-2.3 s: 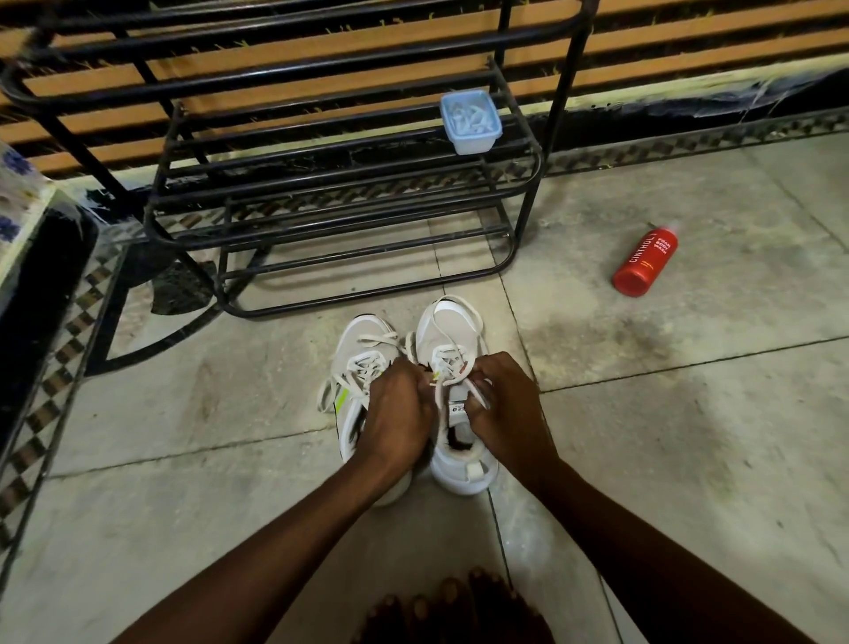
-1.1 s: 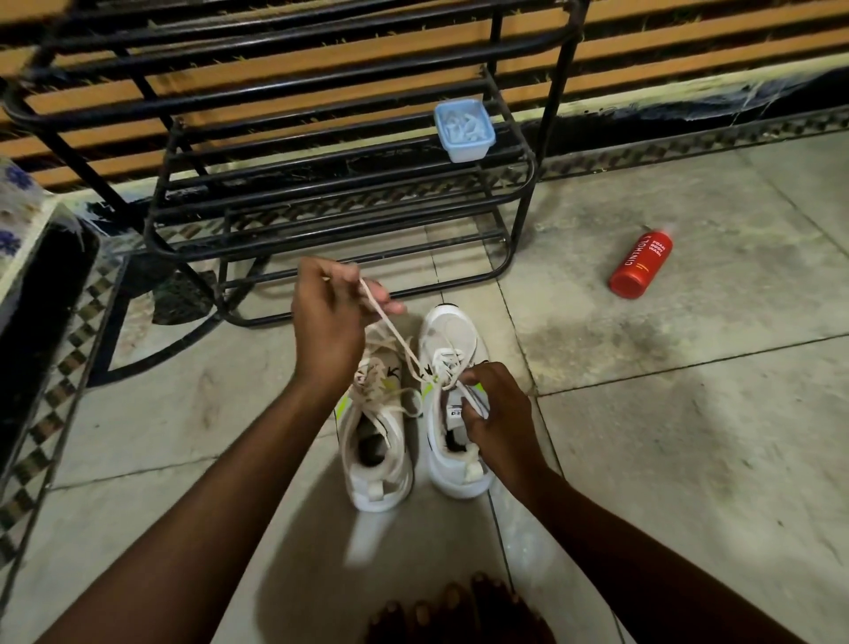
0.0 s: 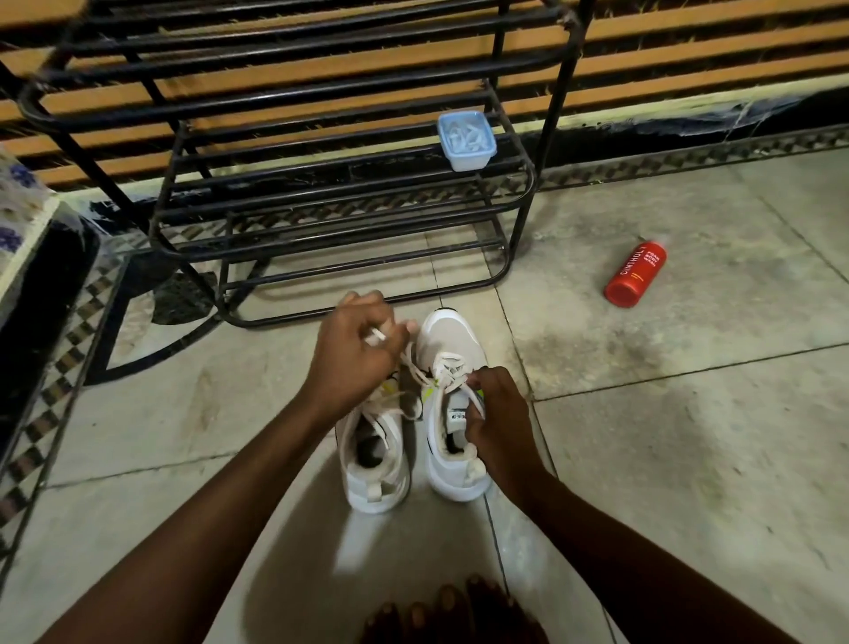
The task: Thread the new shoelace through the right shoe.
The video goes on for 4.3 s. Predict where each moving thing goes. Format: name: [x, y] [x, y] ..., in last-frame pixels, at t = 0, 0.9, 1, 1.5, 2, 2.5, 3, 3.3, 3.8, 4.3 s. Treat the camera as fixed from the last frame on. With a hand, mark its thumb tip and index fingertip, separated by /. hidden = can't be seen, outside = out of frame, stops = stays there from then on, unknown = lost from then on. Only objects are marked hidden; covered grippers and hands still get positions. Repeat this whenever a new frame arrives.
white shoelace: [427, 372] [447, 378] [447, 378] [434, 332] [426, 318] [422, 344] [436, 362] [453, 368] stops
left hand: [411, 325]/[386, 347] [422, 386]/[429, 381] [427, 382]/[429, 381] [426, 315]/[433, 310] [313, 344]/[320, 342] [302, 367]/[301, 377] [423, 362]/[410, 356] [444, 386]/[445, 387] [456, 391]/[449, 389] [462, 391]/[453, 396]
right hand: [479, 417]/[469, 386] [470, 396]/[472, 385] [466, 397]/[470, 385] [429, 339]/[431, 319] [484, 308]/[485, 316] [493, 322]/[491, 328] [454, 417]/[468, 388] [474, 403]/[476, 397] stops

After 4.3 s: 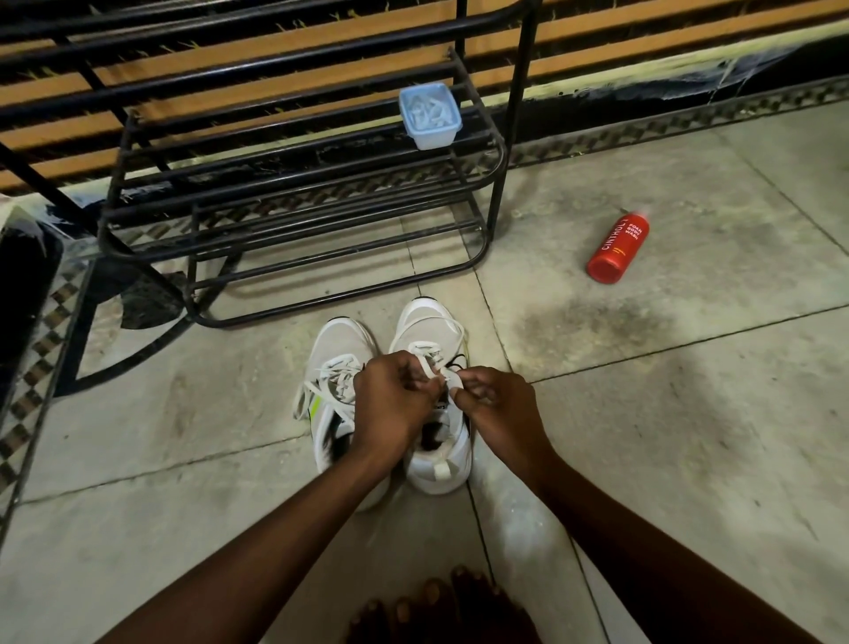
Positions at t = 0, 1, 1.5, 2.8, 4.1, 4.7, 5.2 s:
left hand: [438, 381]/[428, 388] [443, 382]/[431, 372] [441, 381]/[416, 375] [443, 398]/[408, 391] [442, 399]/[409, 393] [440, 395]/[413, 390] [410, 372]/[410, 376]
right hand: [452, 389]/[452, 383] [460, 385]/[449, 372] [462, 376]/[451, 378] [492, 378]/[488, 381] [489, 373]/[480, 379] [475, 349]/[473, 359] [465, 360]/[456, 374]

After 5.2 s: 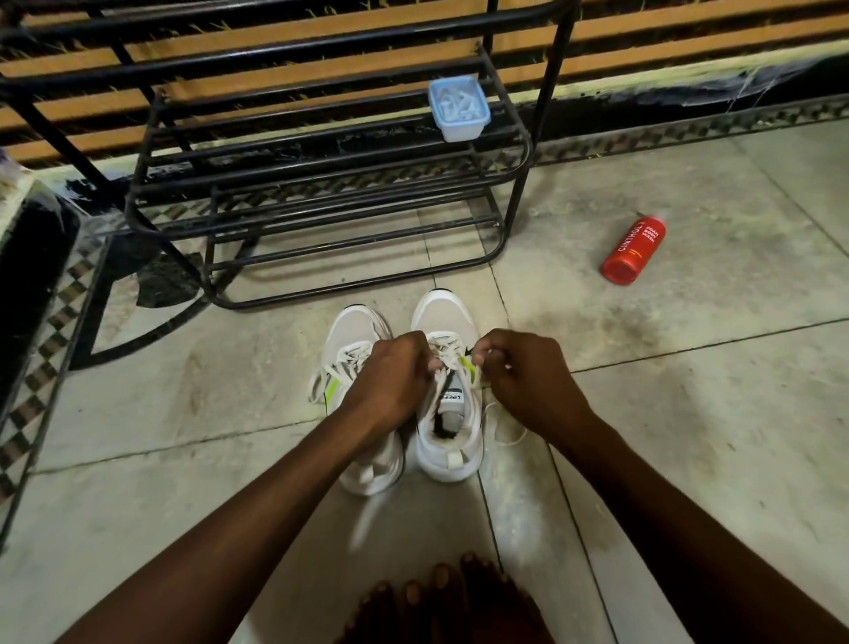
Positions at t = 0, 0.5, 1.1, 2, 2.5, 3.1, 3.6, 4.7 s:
white shoelace: [454, 359] [445, 362] [445, 358] [439, 274] [451, 229] [442, 150] [438, 140] [442, 138]
left hand: [429, 360]/[428, 364] [413, 356]/[410, 357] [413, 303]/[412, 310] [389, 108]/[382, 75] outside outside outside outside
right hand: [485, 349]/[475, 364] [474, 387]/[460, 396] [483, 308]/[476, 319] [563, 75]/[499, 24] outside outside outside unknown

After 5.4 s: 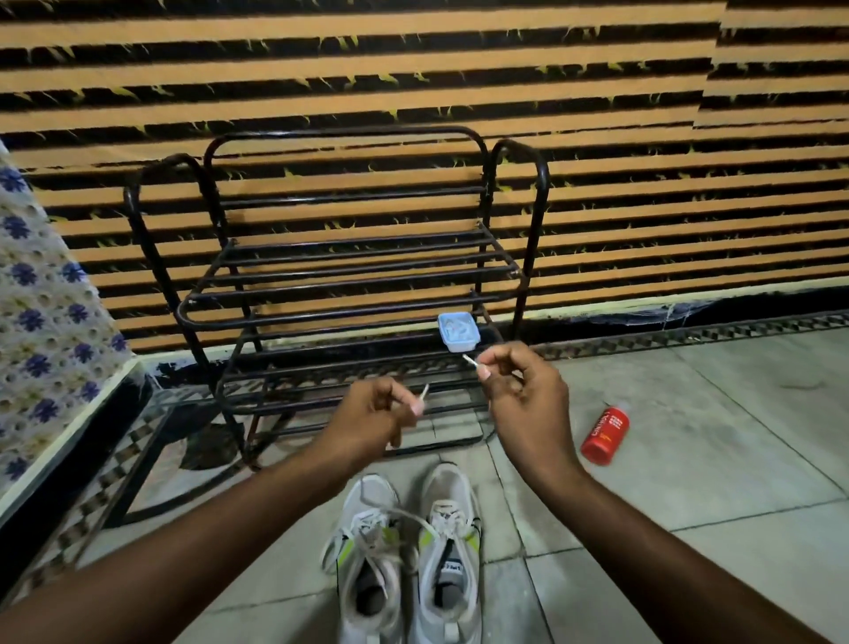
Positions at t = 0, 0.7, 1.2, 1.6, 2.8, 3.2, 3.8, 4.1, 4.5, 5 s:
white shoelace: [448, 513] [445, 526] [446, 523] [448, 521] [418, 511] [428, 508] [460, 508] [462, 504] [463, 503] [456, 506]
left hand: [418, 407]/[416, 413] [426, 545]/[426, 545] [444, 541]/[430, 554] [442, 541]/[425, 551] [405, 488]/[397, 495] [430, 462]/[423, 477] [471, 480]/[468, 495] [468, 502]/[462, 504] [469, 506]/[454, 505] [447, 492]/[449, 480]
right hand: [486, 369]/[478, 361] [454, 554]/[463, 537] [461, 538]/[469, 537] [465, 525]/[471, 525] [417, 530]/[445, 557] [449, 526]/[458, 527] [479, 477]/[475, 479] [480, 479]/[464, 473] [470, 488]/[463, 480] [470, 491]/[474, 487]

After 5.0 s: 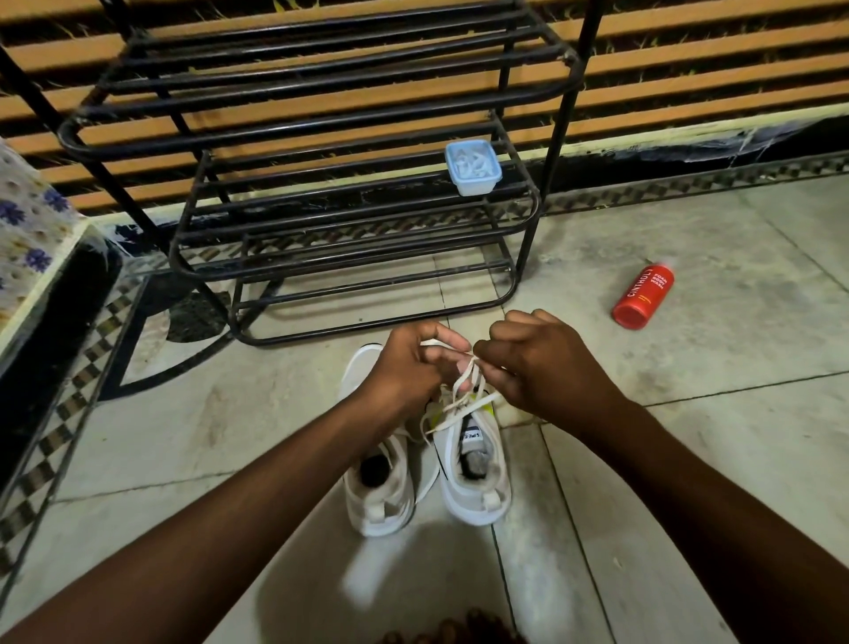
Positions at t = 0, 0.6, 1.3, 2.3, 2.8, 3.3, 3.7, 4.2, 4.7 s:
white shoelace: [467, 382] [468, 377] [464, 399] [459, 410] [457, 409] [467, 409] [466, 386] [474, 377] [468, 379]
left hand: [457, 368]/[459, 354] [463, 349]/[458, 358] [375, 403]/[376, 411] [343, 419]/[342, 424] [342, 419]/[342, 427] [391, 388]/[392, 410] [448, 363]/[453, 354] [459, 377]/[451, 366] [463, 370]/[458, 353]
right hand: [485, 366]/[489, 363] [484, 363]/[483, 361] [535, 374]/[544, 387] [548, 414]/[561, 424] [547, 412]/[560, 422] [508, 401]/[522, 420] [488, 362]/[481, 364] [481, 358]/[482, 351] [483, 366]/[462, 357]

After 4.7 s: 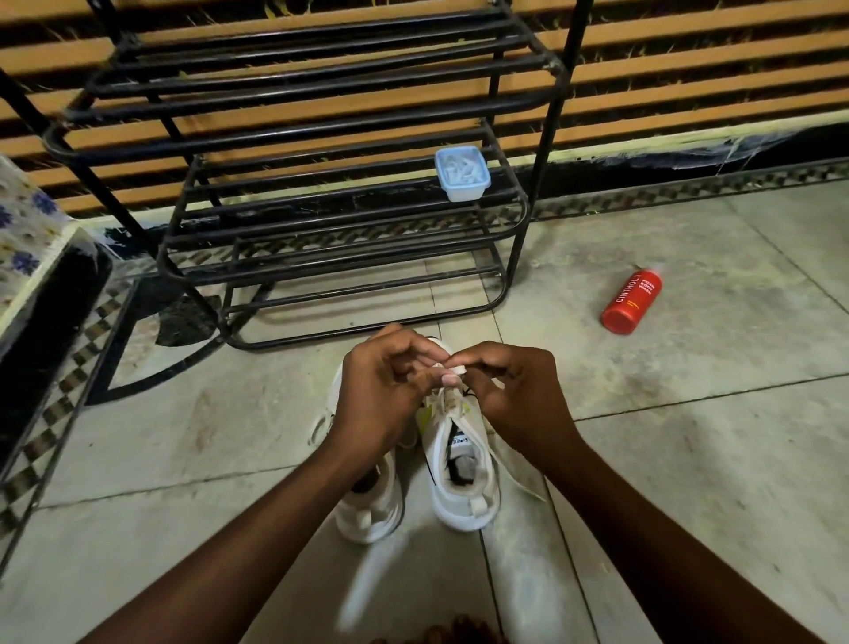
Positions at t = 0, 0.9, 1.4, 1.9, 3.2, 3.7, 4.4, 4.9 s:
white shoelace: [455, 385] [446, 401] [449, 399] [457, 375] [451, 377] [443, 401] [447, 409] [444, 411]
left hand: [449, 375]/[445, 359] [381, 366]/[408, 357] [432, 337]/[426, 345] [455, 343]/[455, 364] [436, 375]/[443, 367] [356, 413]/[380, 399] [347, 445]/[354, 416] [330, 428]/[331, 424]
right hand: [470, 371]/[449, 363] [520, 367]/[504, 367] [487, 372]/[468, 375] [487, 352]/[473, 351] [465, 369]/[464, 360] [530, 392]/[524, 388] [549, 424]/[540, 418] [549, 423]/[542, 419]

